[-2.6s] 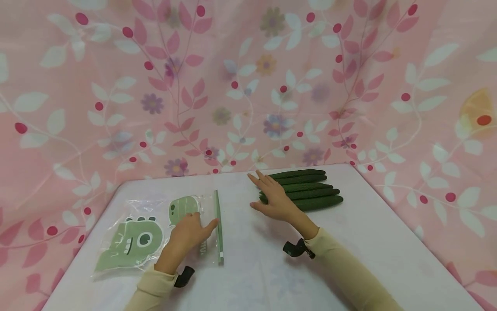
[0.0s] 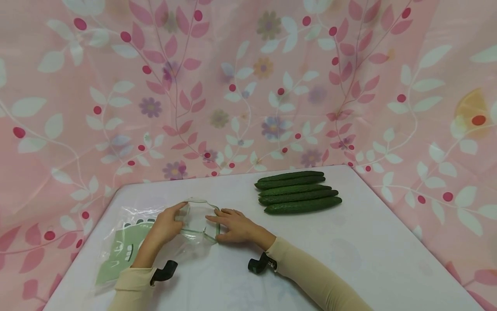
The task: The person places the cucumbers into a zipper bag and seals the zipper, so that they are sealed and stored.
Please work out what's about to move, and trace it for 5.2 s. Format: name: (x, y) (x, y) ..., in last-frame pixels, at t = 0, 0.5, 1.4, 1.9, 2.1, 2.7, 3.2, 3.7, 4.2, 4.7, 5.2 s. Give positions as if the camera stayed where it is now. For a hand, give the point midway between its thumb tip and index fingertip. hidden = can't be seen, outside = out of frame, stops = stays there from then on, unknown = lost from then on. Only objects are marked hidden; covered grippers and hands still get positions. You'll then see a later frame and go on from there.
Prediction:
dark green cucumber: (303, 206) (303, 206) (303, 206) (303, 206) (303, 206) (301, 207) (302, 207) (301, 207) (291, 209) (265, 206) (236, 209)
right hand: (208, 229) (209, 228) (265, 197) (299, 192) (309, 195) (321, 204) (320, 207) (319, 206) (308, 209) (284, 207) (258, 209)

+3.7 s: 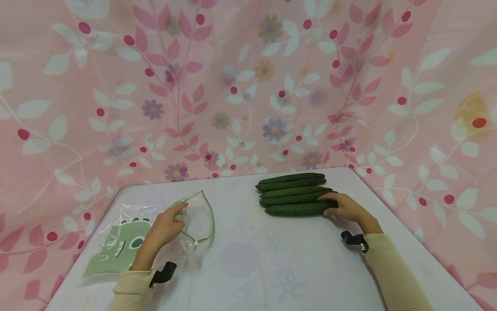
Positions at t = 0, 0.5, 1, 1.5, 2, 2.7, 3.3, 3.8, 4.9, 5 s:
dark green cucumber: (302, 209) (292, 211) (266, 208) (238, 210) (229, 213) (232, 218) (223, 214) (209, 212) (203, 216) (204, 216)
left hand: (181, 215) (183, 215) (183, 215) (187, 215) (186, 215) (180, 211) (187, 212) (190, 213) stops
right hand: (320, 208) (309, 211) (285, 209) (259, 211) (247, 214) (252, 220) (245, 214) (228, 213) (222, 216) (222, 217)

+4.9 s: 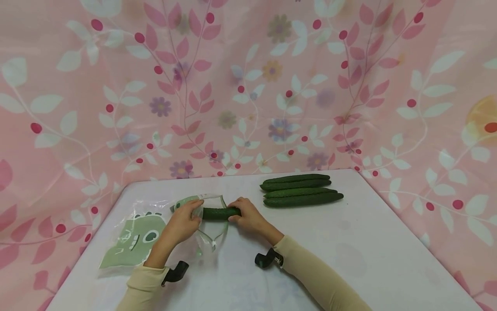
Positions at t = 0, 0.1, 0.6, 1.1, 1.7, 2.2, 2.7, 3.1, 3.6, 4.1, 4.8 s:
dark green cucumber: (207, 213) (208, 214) (212, 214) (202, 210) (193, 207) stops
left hand: (197, 210) (196, 211) (197, 210) (199, 211) (202, 212) (205, 213) stops
right hand: (226, 214) (226, 215) (233, 215) (224, 212) (215, 211) (210, 211) (224, 215) (224, 220) (227, 218) (255, 202) (304, 188)

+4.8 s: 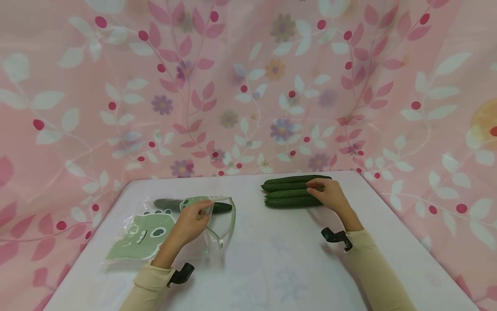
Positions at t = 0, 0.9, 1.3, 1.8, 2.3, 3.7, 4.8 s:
dark green cucumber: (303, 201) (303, 201) (298, 202) (280, 202) (266, 204) (239, 207) (215, 212)
right hand: (306, 189) (322, 201) (318, 200) (300, 201) (287, 202) (259, 205) (231, 214)

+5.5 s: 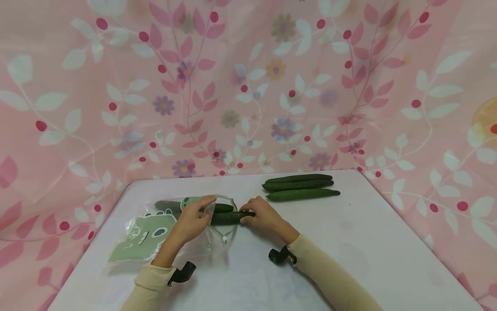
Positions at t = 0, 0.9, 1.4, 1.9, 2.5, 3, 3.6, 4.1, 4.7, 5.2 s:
right hand: (238, 218) (244, 221) (230, 218) (220, 217) (227, 219) (228, 215) (231, 217) (225, 219) (226, 218) (264, 201)

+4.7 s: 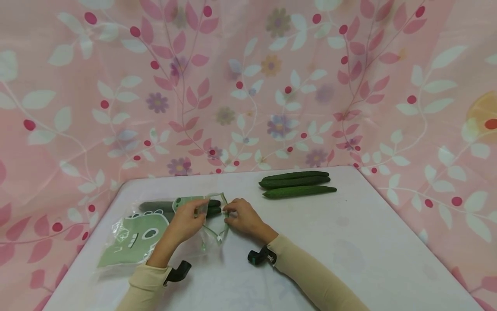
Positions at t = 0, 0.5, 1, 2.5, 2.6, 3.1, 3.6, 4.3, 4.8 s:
lighter green cucumber: (300, 191) (300, 191) (300, 191) (298, 196) (297, 195) (286, 194) (279, 193) (269, 195) (249, 204)
right hand: (223, 217) (260, 199) (303, 187) (323, 196) (323, 195) (312, 193) (305, 192) (296, 194) (279, 200)

